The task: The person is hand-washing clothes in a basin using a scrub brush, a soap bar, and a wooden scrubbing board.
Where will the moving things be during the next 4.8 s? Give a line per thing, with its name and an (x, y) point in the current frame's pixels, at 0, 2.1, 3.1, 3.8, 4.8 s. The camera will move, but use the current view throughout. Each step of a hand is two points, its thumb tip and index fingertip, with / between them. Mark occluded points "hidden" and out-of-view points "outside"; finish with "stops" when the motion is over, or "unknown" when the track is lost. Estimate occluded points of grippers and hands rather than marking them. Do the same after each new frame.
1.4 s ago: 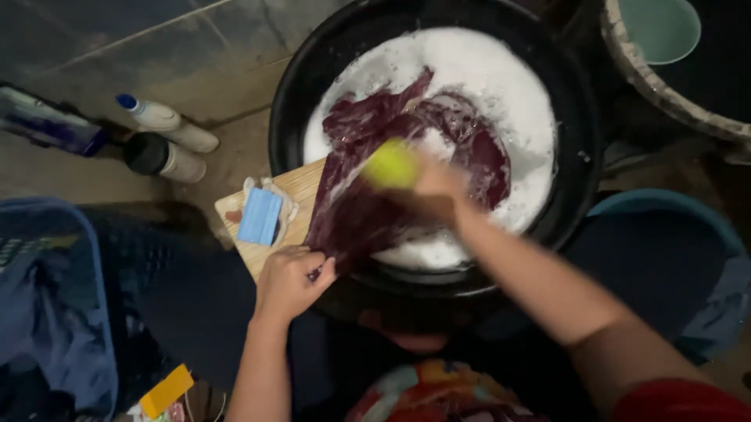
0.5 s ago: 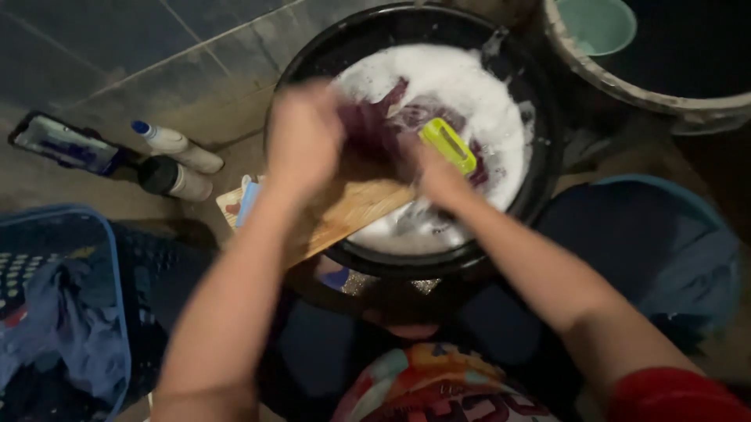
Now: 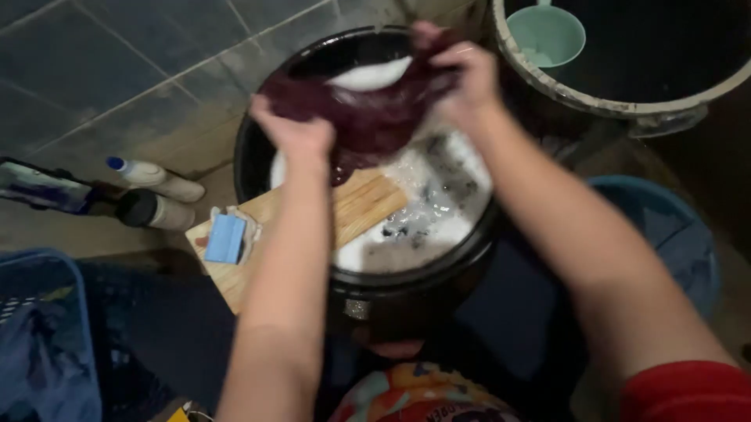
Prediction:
maroon garment: (366, 117) (460, 102) (401, 131) (417, 124) (627, 226)
left hand: (259, 91)/(279, 72) (447, 124)/(433, 107) (345, 109)/(385, 105) (376, 95)/(417, 96) (554, 194)/(568, 192)
right hand: (440, 63)/(418, 37) (536, 66)/(523, 38) (430, 77)/(405, 81) (424, 84)/(415, 76) (589, 205)/(586, 190)

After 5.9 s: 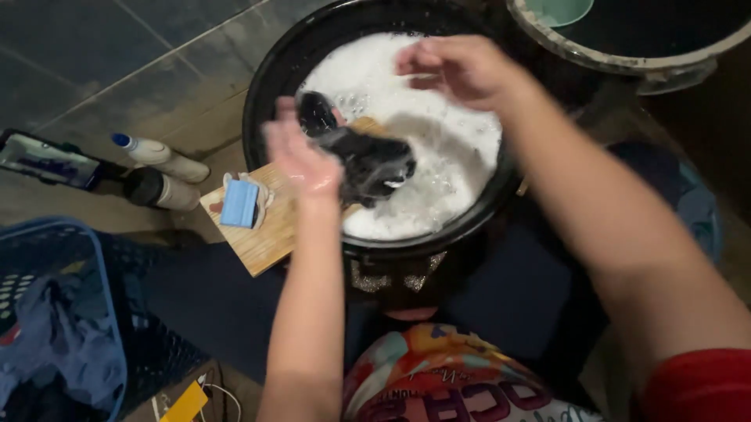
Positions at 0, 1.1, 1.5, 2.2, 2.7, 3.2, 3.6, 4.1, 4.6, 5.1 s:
black garment: (361, 155) (352, 140) (325, 102) (342, 168) (350, 163) (347, 173) (346, 168) (337, 156) (365, 126) (383, 63)
blue soap bar: (239, 203) (239, 203) (239, 203) (239, 203) (245, 193) (286, 195) (318, 196) (357, 198) (397, 99) (439, 20)
left hand: (277, 128)/(291, 114) (334, 146)/(337, 124) (303, 107)/(300, 91) (331, 224)/(300, 185) (355, 212)/(348, 196) (340, 240)/(331, 222) (341, 216)/(339, 206) (336, 171)/(326, 163) (341, 143)/(342, 120) (296, 22)/(310, 11)
right hand: (425, 61)/(410, 71) (361, 85)/(353, 65) (371, 105)/(367, 99) (350, 115)/(337, 88) (246, 205)/(231, 189) (370, 183)/(365, 162) (377, 163)/(373, 145) (356, 205)/(357, 186) (397, 107)/(387, 90) (419, 27)/(434, 3)

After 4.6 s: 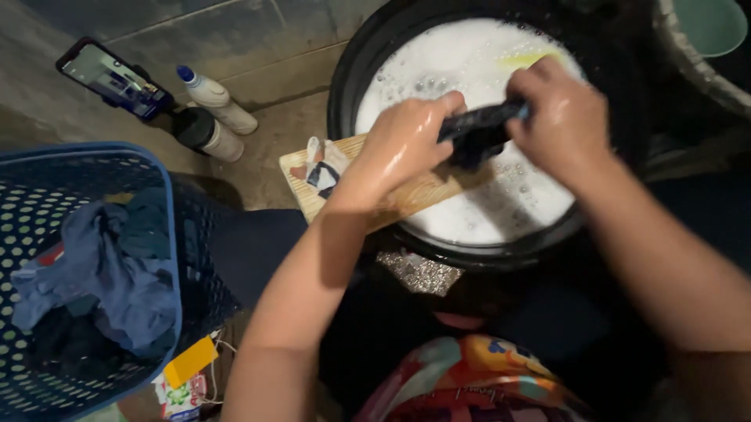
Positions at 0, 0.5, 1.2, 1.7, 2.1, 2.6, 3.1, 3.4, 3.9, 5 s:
yellow-green scrub brush: (528, 59) (528, 59) (528, 59) (528, 59) (528, 59) (528, 59) (528, 59) (528, 59) (528, 59) (518, 122)
black garment: (479, 129) (510, 70) (435, 160) (424, 165) (424, 170) (427, 166) (436, 162) (452, 161) (445, 166) (438, 166)
blue soap bar: (523, 111) (586, 40) (509, 109) (473, 141) (446, 139) (451, 146) (456, 153) (376, 170) (362, 172) (362, 172)
left hand: (451, 140)/(458, 117) (439, 6)/outside (396, 196)/(413, 191) (388, 230)/(401, 215) (394, 232)/(391, 230) (404, 235)/(388, 222) (429, 223)/(424, 204) (440, 249)/(440, 219) (426, 187)/(434, 163) (415, 178)/(417, 154)
right hand: (517, 119)/(514, 99) (559, 43)/(584, 22) (447, 226)/(432, 219) (463, 131)/(464, 120) (433, 150)/(438, 132) (447, 137)/(449, 117) (462, 153)/(460, 127) (376, 172)/(378, 146) (481, 116)/(504, 79) (501, 132)/(515, 99)

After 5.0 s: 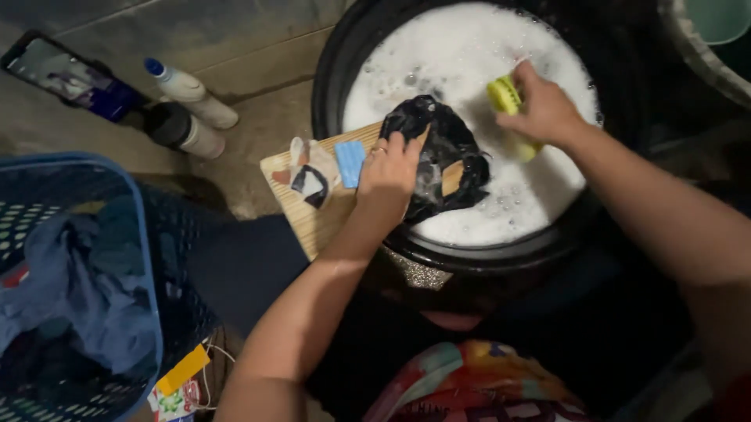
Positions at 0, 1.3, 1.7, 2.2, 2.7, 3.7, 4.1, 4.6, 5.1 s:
yellow-green scrub brush: (514, 115) (453, 157) (426, 194) (541, 125) (465, 140) (442, 176) (462, 157) (406, 198) (538, 210)
black garment: (434, 162) (422, 162) (433, 156) (435, 168) (426, 168) (420, 176) (414, 180) (420, 171) (424, 176)
left hand: (410, 174)/(412, 150) (413, 239)/(402, 202) (415, 249)/(401, 204) (416, 235)/(412, 197) (403, 236)/(396, 215) (380, 243)/(370, 230) (369, 246)/(360, 240) (369, 244)/(359, 239) (375, 231)/(378, 211)
right hand: (497, 126)/(511, 91) (444, 180)/(460, 132) (447, 178)/(457, 137) (565, 109)/(537, 113) (446, 163)/(456, 142) (435, 197)/(438, 172) (449, 163)/(455, 153) (415, 196)/(433, 155) (505, 200)/(511, 175)

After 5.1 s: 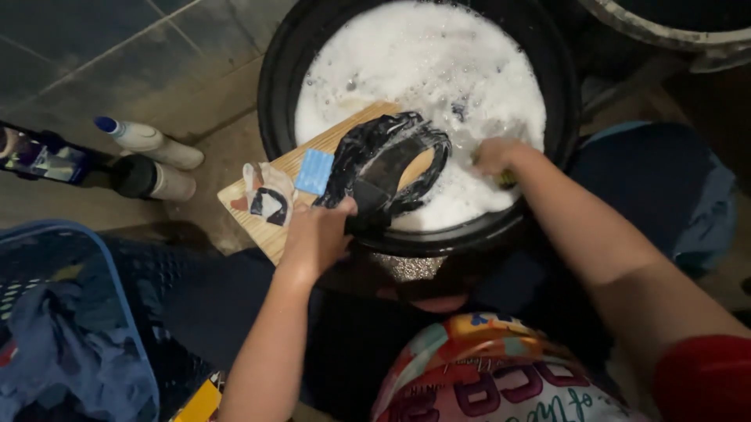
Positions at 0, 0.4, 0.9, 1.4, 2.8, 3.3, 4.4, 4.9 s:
yellow-green scrub brush: (505, 176) (370, 206) (430, 135) (365, 210) (440, 204) (447, 208) (445, 110) (386, 197)
black garment: (383, 171) (384, 165) (380, 176) (384, 163) (373, 173) (406, 128) (401, 146) (407, 143)
left hand: (351, 235)/(349, 215) (356, 248)/(346, 241) (358, 255)/(345, 248) (358, 253)/(346, 246) (393, 152)/(389, 145) (389, 68)/(368, 34) (363, 207)/(348, 199) (364, 213)/(356, 208)
right hand: (472, 174)/(472, 149) (368, 213)/(363, 169) (406, 154)/(423, 134) (382, 188)/(397, 152) (447, 220)/(430, 197) (456, 226)/(429, 199) (420, 140)/(437, 115) (418, 149)/(426, 117)

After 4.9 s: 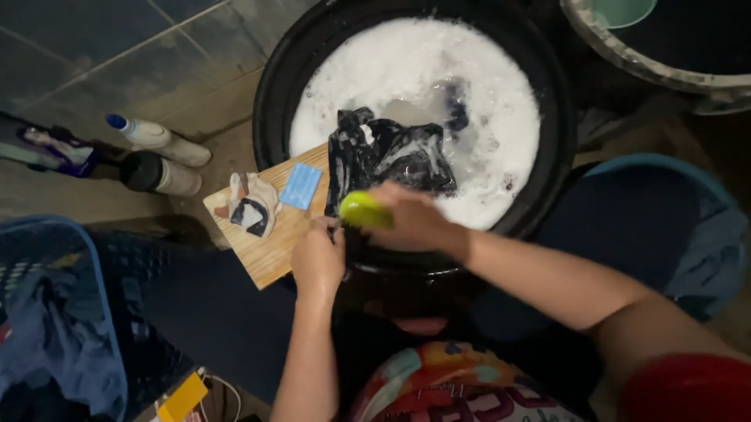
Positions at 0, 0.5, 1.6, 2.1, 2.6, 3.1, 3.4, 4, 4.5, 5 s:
yellow-green scrub brush: (366, 212) (432, 148) (360, 216) (417, 135) (445, 174) (342, 218) (341, 226) (422, 145) (471, 60) (581, 36)
black garment: (387, 162) (378, 169) (379, 177) (381, 190) (376, 197) (380, 201) (387, 187) (374, 207) (391, 159) (399, 46)
left hand: (341, 228)/(335, 222) (348, 198)/(341, 190) (337, 229)/(327, 231) (336, 230)/(329, 229) (323, 220)/(323, 221) (313, 248)/(305, 249) (317, 246)/(305, 247) (323, 246)/(311, 250) (328, 204)/(316, 201) unknown
right hand: (399, 167)/(410, 137) (423, 156)/(436, 130) (363, 235)/(357, 201) (410, 149)/(421, 125) (433, 181)/(451, 173) (340, 243)/(335, 208) (354, 209)/(362, 179) (404, 152)/(417, 127) (467, 62)/(470, 51) (599, 36)/(595, 2)

